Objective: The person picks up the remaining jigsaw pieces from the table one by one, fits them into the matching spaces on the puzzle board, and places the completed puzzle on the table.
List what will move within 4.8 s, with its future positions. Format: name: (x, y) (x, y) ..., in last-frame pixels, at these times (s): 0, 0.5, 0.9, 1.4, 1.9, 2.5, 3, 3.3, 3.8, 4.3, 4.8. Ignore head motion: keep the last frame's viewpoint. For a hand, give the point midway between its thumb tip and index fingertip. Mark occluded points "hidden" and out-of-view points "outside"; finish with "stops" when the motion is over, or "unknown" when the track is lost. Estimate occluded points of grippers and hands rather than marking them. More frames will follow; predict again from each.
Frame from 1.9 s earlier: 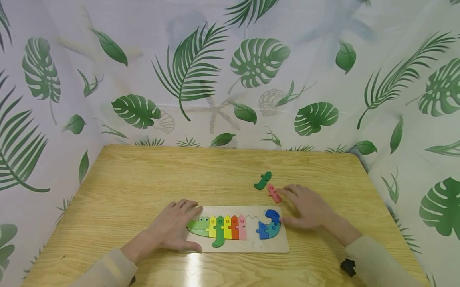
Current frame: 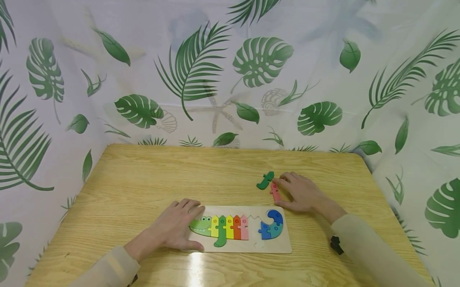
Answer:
dark pink puzzle piece: (275, 192) (275, 193) (277, 193) (279, 194) (281, 198) (277, 205) (271, 212) (267, 216) (262, 222) (257, 225) (255, 228)
right hand: (277, 187) (276, 187) (277, 188) (281, 189) (283, 194) (279, 199) (273, 206) (269, 210) (264, 215) (260, 218) (257, 221)

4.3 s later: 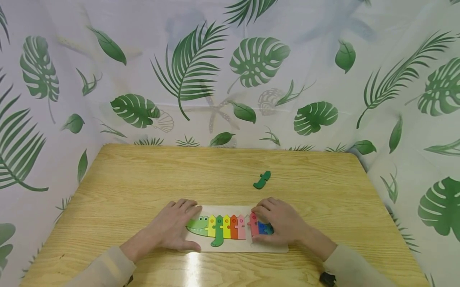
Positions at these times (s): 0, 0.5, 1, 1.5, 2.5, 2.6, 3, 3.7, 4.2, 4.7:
right hand: (257, 218) (254, 220) (254, 220) (253, 221) (252, 221) (252, 221) (252, 221) (252, 221) (252, 213) (257, 199)

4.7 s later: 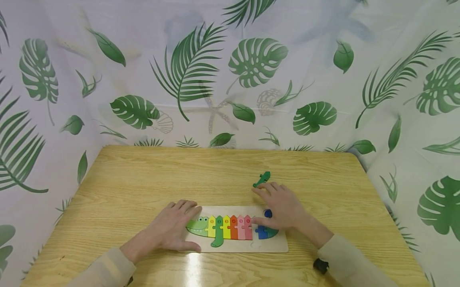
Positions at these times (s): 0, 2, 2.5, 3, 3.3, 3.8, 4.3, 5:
dark green puzzle piece: (262, 179) (262, 179) (262, 180) (260, 180) (259, 182) (259, 183) (257, 187) (255, 191)
right hand: (257, 199) (268, 177) (267, 178) (264, 177) (263, 177) (262, 179) (261, 183) (258, 186)

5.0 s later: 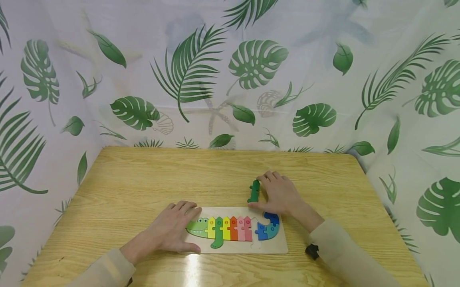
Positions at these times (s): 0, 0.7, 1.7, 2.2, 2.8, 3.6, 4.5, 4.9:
dark green puzzle piece: (254, 192) (255, 200) (255, 217) (255, 223) (255, 227) (254, 231) stops
right hand: (258, 187) (258, 195) (258, 210) (257, 215) (257, 219) (256, 222) stops

